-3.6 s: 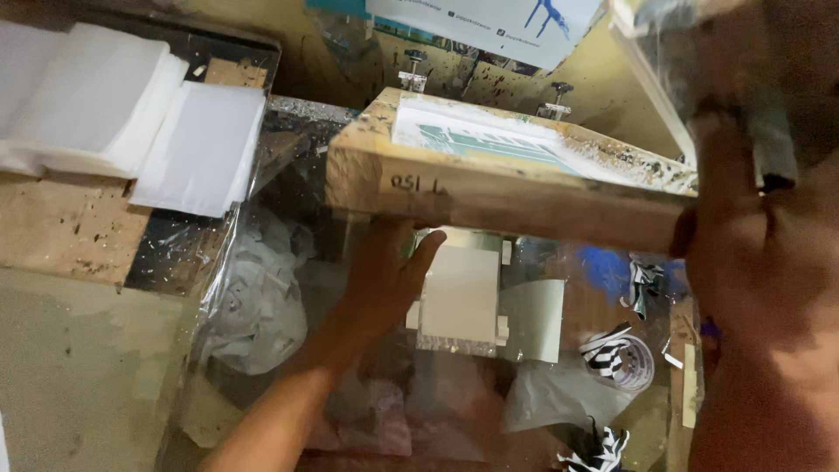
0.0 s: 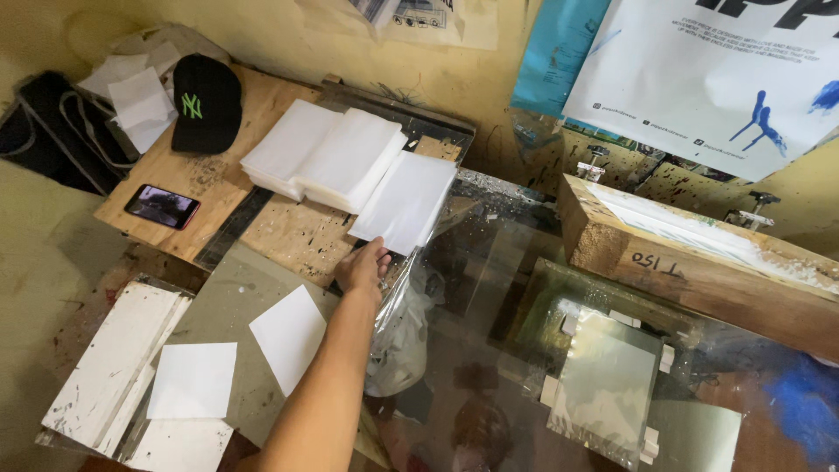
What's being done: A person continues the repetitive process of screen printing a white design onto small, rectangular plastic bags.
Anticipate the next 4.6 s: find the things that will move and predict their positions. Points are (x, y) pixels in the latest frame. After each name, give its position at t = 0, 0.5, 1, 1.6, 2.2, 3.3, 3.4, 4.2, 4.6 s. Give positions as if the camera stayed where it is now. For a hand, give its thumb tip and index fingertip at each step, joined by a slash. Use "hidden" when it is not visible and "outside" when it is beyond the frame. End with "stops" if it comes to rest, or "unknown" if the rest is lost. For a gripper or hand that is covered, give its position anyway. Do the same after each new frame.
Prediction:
thin bunch of clear plastic bags: (402, 203) (389, 225) (380, 232) (585, 388) (603, 393) (608, 399) stops
left hand: (385, 246)/(379, 253) (368, 256)/(363, 266) (366, 290)/(355, 297) (567, 449)/(564, 455) outside/(566, 430) outside/(561, 404) outside/(565, 405) outside (613, 456)/(592, 371)

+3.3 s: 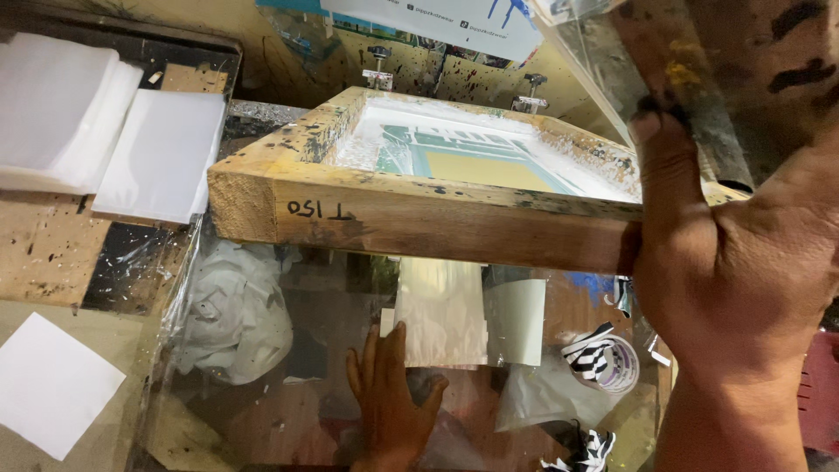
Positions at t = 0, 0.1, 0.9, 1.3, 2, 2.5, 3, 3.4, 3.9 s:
wooden squeegee: (701, 72) (701, 74) (695, 92) (705, 83) (697, 81) (703, 93) (697, 93) (696, 90) (697, 84)
left hand: (444, 385)/(400, 334) (448, 386)/(402, 334) (464, 376)/(479, 366) (455, 361)/(421, 292) (455, 384)/(420, 296) (449, 369)/(434, 316) (428, 364)/(455, 335) (434, 367)/(450, 337) (441, 366)/(402, 298)
right hand: (665, 121)/(767, 72) (664, 124)/(765, 67) (662, 125)/(776, 65) (666, 132)/(801, 50) (663, 130)/(781, 52) (672, 128)/(777, 77) (663, 122)/(750, 75) (664, 121)/(742, 117) (668, 127)/(755, 112)

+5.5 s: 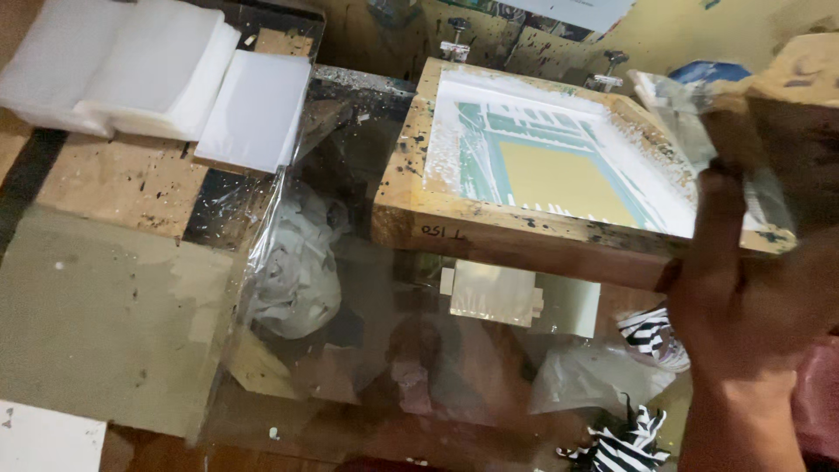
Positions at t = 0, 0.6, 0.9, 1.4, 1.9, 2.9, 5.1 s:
wooden screen printing frame: (551, 170) (591, 162) (592, 156) (587, 155) (585, 151) (587, 146) (510, 240)
wooden squeegee: (747, 118) (756, 111) (737, 104) (742, 102) (747, 94) (764, 97) (500, 248)
right hand: (730, 176)/(784, 129) (719, 164)/outside (707, 166)/outside (708, 157)/outside (706, 152)/outside (723, 160)/outside (522, 273)/(500, 229)

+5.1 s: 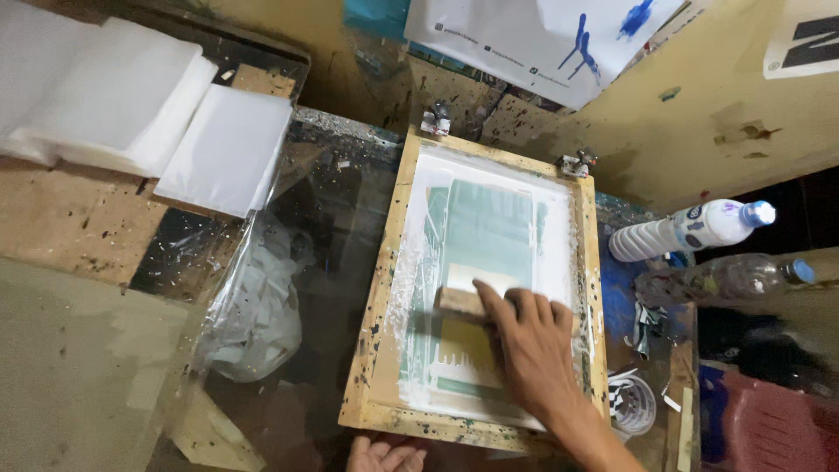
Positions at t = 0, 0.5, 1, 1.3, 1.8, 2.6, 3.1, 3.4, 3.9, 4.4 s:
wooden screen printing frame: (485, 288) (478, 288) (476, 280) (482, 278) (478, 281) (479, 279) (483, 284) (512, 266) (573, 191) (594, 191)
wooden squeegee: (482, 308) (483, 350) (469, 352) (479, 273) (470, 355) (472, 318) (492, 240) (624, 322) (807, 117) outside
left hand: (410, 455)/(366, 446) (401, 429)/(386, 410) (406, 436)/(394, 418) (411, 440)/(399, 439) (410, 437)/(399, 419) (413, 442)/(397, 418) (410, 449)/(399, 422) (453, 463)/(406, 397) (451, 267)/(458, 250) (455, 261)/(450, 232)
right hand: (503, 334)/(483, 289) (494, 391)/(490, 331) (492, 381)/(473, 337) (488, 305)/(480, 260) (503, 394)/(473, 340) (482, 346)/(476, 305) (503, 274)/(497, 222) (623, 368)/(700, 302) (797, 146)/outside (792, 170)/outside

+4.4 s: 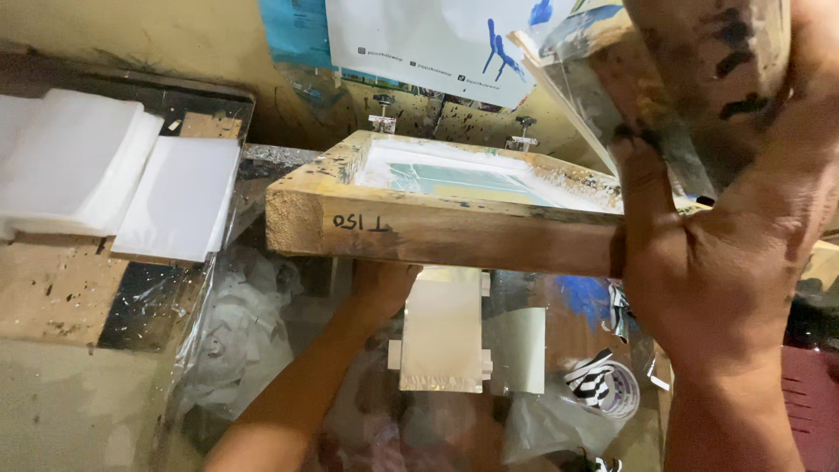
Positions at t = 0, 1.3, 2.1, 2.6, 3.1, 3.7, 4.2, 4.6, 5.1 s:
wooden screen printing frame: (472, 197) (502, 238) (462, 285) (461, 291) (455, 294) stops
wooden squeegee: (662, 92) (652, 137) (525, 348) (452, 359) (444, 262) (439, 351) (436, 246) (439, 366) (433, 287)
small plastic bag with white print: (442, 330) (343, 354) (66, 443) stops
left hand: (422, 272)/(412, 245) (275, 319)/(287, 310) (377, 445)/(400, 424) (372, 456)/(396, 446) outside/(390, 451) (403, 462)/(389, 445) (407, 462)/(390, 442) (405, 460)/(404, 455) (409, 464)/(404, 453)
right hand: (642, 151)/(788, 11) (624, 209)/(776, 90) (525, 385)/(589, 340) (479, 393)/(448, 337) (454, 295)/(444, 248) (469, 379)/(441, 337) (457, 277)/(440, 231) (470, 401)/(440, 353) (447, 315)/(435, 273)

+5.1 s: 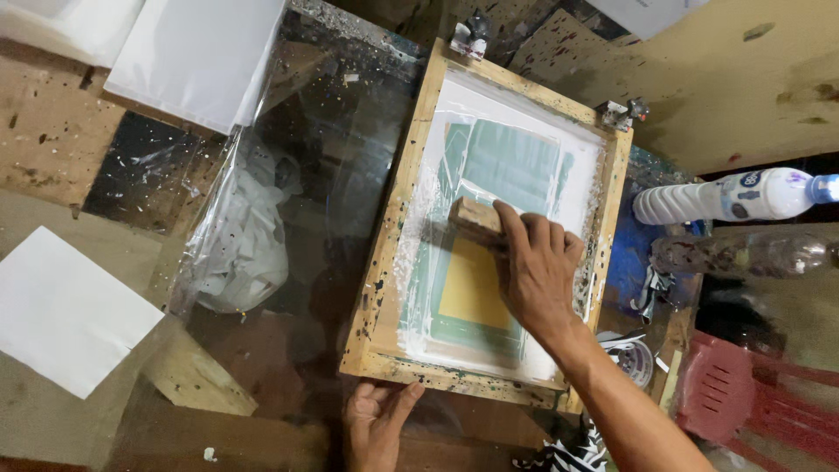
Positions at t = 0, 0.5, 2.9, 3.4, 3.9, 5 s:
wooden screen printing frame: (496, 229) (541, 234) (547, 87) (639, 144) (735, 162) (522, 240)
wooden squeegee: (493, 226) (579, 274) hidden outside outside (557, 268)
left hand: (417, 393)/(409, 380) (452, 432)/(398, 380) outside (416, 357)/(398, 285) (452, 337)/(454, 266) unknown
right hand: (499, 259)/(501, 211) (585, 319)/(626, 249) (559, 105)/(546, 117) outside outside (560, 304)/(594, 251)

